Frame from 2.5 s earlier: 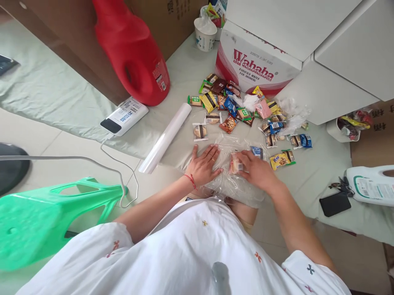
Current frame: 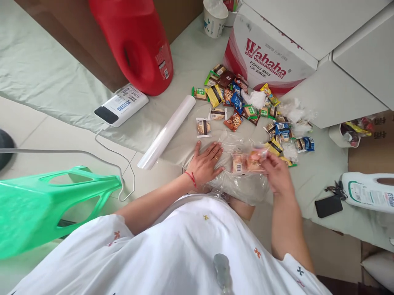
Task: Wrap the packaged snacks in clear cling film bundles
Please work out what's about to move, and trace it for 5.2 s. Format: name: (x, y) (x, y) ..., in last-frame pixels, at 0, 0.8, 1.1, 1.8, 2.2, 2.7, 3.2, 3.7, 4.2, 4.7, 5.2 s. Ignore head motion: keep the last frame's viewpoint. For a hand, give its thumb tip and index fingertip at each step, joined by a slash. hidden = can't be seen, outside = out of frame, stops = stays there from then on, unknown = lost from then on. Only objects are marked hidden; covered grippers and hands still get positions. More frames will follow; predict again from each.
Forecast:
pink snack packet: (256, 160) (243, 168) (244, 168) (261, 178) (261, 178) (259, 172) (257, 172) (257, 171) (255, 169) (263, 173) (255, 171)
clear cling film sheet: (241, 176) (235, 173) (240, 174) (249, 178) (251, 181) (256, 173) (252, 171) (255, 174) (251, 170) (253, 174) (256, 172)
left hand: (224, 167)/(225, 149) (217, 157)/(215, 157) (229, 157)/(228, 160) (243, 165)/(248, 168) (248, 169)/(249, 172) (248, 151)/(261, 143) (254, 144)/(251, 144) (245, 158)/(242, 159) (246, 168)/(244, 170) (248, 167)/(244, 170) (253, 169)/(251, 170)
right hand: (259, 158)/(258, 153) (237, 167)/(241, 162) (238, 167)/(242, 168) (236, 190)/(226, 182) (241, 205)/(234, 205) (235, 183)/(239, 167) (236, 184)/(242, 169) (268, 181)/(270, 172) (255, 170)/(257, 171) (267, 171)/(268, 175) (251, 168)/(253, 170)

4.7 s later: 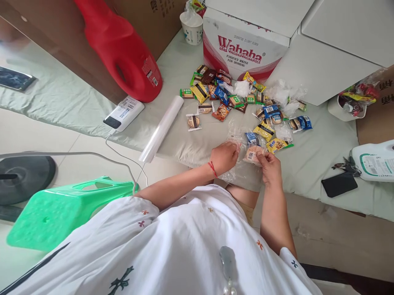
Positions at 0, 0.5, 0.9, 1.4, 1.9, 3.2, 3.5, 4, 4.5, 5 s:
pink snack packet: (254, 155) (246, 153) hidden hidden hidden hidden hidden hidden hidden hidden
clear cling film sheet: (244, 157) (247, 154) (247, 156) (250, 153) (247, 152) (237, 143) (240, 139) (237, 143) (240, 147) (242, 160)
left hand: (238, 150)/(235, 155) (241, 150)/(241, 153) (245, 164)/(247, 161) (240, 161)/(245, 161) (238, 162)/(243, 163) (219, 140)/(224, 143) (252, 143)/(243, 131) (231, 132)/(225, 124) (236, 144)/(239, 143) (235, 150)/(241, 143)
right hand: (257, 151)/(261, 157) (239, 150)/(244, 153) (253, 137)/(252, 141) (267, 133)/(266, 134) (259, 136)/(261, 131) (231, 144)/(233, 138) (230, 147)/(233, 141) (228, 155)/(226, 141) (230, 156)/(227, 145) (271, 167)/(268, 158)

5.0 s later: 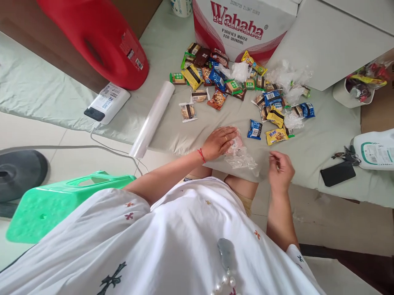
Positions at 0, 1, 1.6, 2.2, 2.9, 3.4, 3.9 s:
pink snack packet with barcode: (235, 144) (231, 146) (233, 141) (237, 134) (281, 157) (390, 57) hidden
pink snack packet: hidden hidden hidden (239, 135) (282, 159) (393, 56) hidden
clear cling film sheet: (240, 153) (232, 147) (235, 140) (238, 135) (282, 159) (389, 58) hidden
left hand: (233, 142)/(240, 134) (233, 147)/(242, 135) (234, 137)/(237, 121) (226, 125)/(227, 114) (232, 143)/(235, 143) (195, 148)/(194, 147) (120, 123)/(122, 121)
right hand: (271, 159)/(268, 150) (233, 143)/(236, 132) (226, 158)/(230, 140) (246, 140)/(249, 128) (290, 161)/(290, 162) unknown

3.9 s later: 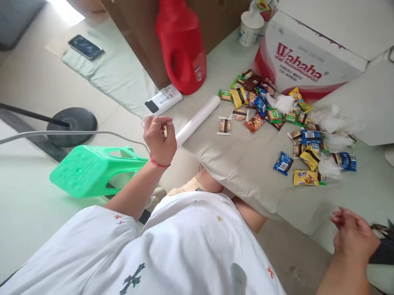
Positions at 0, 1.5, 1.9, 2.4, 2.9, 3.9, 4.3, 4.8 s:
cling film roll: (197, 120) (235, 158) (235, 154) (228, 156) (223, 153) (218, 153) (208, 144) (192, 135)
clear cling film sheet: hidden hidden (239, 174) (235, 173) (258, 162) (260, 184) (242, 165) (247, 163)
left hand: (170, 123)/(171, 121) (237, 170)/(225, 164) (233, 163)/(227, 162) (222, 156)/(233, 164) (220, 149)/(234, 154) (228, 162)/(220, 150) (212, 149)/(207, 141) (218, 153)/(224, 142)

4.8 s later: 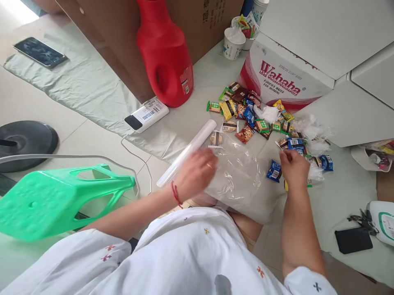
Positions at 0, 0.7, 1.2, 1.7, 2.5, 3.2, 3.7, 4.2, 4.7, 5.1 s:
clear cling film sheet: (241, 174) (237, 172) (236, 173) (233, 173) (217, 179) (222, 174) (234, 178) (230, 177) (217, 174) (212, 171)
green and brown snack packets: (263, 128) (262, 129) (263, 135) (294, 138) (253, 174) (230, 168) (230, 168) (232, 168) hidden hidden
orange-brown cookie packet: (245, 134) (245, 134) (245, 134) (245, 134) (245, 134) (245, 134) (242, 136) (249, 164) (229, 171) hidden
left hand: (215, 170)/(221, 159) (223, 193)/(233, 182) (226, 196)/(236, 185) (234, 208)/(243, 197) (185, 183)/(191, 181) (210, 194)/(216, 192) (221, 176)/(229, 169) (223, 176)/(230, 169) (195, 145)/(190, 139) (197, 141)/(191, 140)
right hand: (279, 152)/(280, 152) (255, 136)/(264, 127) (266, 142)/(268, 132) (285, 134)/(286, 138) (254, 169)/(259, 174) (230, 172)/(239, 168) (251, 143)/(244, 131) (242, 167)/(249, 164) (228, 165)/(239, 154) (210, 164)/(214, 152)

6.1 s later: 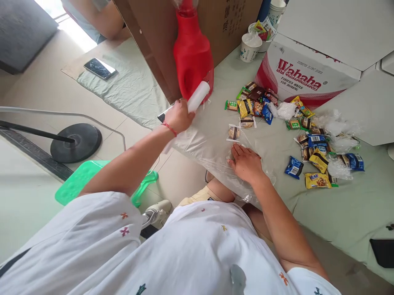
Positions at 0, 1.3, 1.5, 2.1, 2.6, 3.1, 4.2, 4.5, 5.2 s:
cling film roll: (185, 115) (199, 132) stops
clear cling film sheet: (225, 160) (252, 172) (253, 173) (252, 173) (246, 171) (241, 166) (250, 176) (251, 172) (246, 172)
orange-brown cookie packet: hidden (250, 161) (251, 162) (254, 165) (252, 160) (252, 159) (252, 172) (252, 171) (247, 171)
left hand: (198, 114)/(191, 108) (252, 187)/(246, 184) (257, 201)/(252, 187) (254, 164)/(260, 163) (252, 167)/(251, 167) (259, 153)/(257, 144) (253, 167)/(257, 165) (252, 170)/(255, 167) (252, 166)/(250, 162)
right hand: (230, 158)/(232, 147) (265, 162)/(258, 154) (274, 168)/(267, 161) (265, 183)/(268, 189) (247, 165)/(247, 169) (243, 171)/(242, 166) (247, 187)/(243, 182) (252, 168)/(257, 167) (256, 162)/(250, 162)

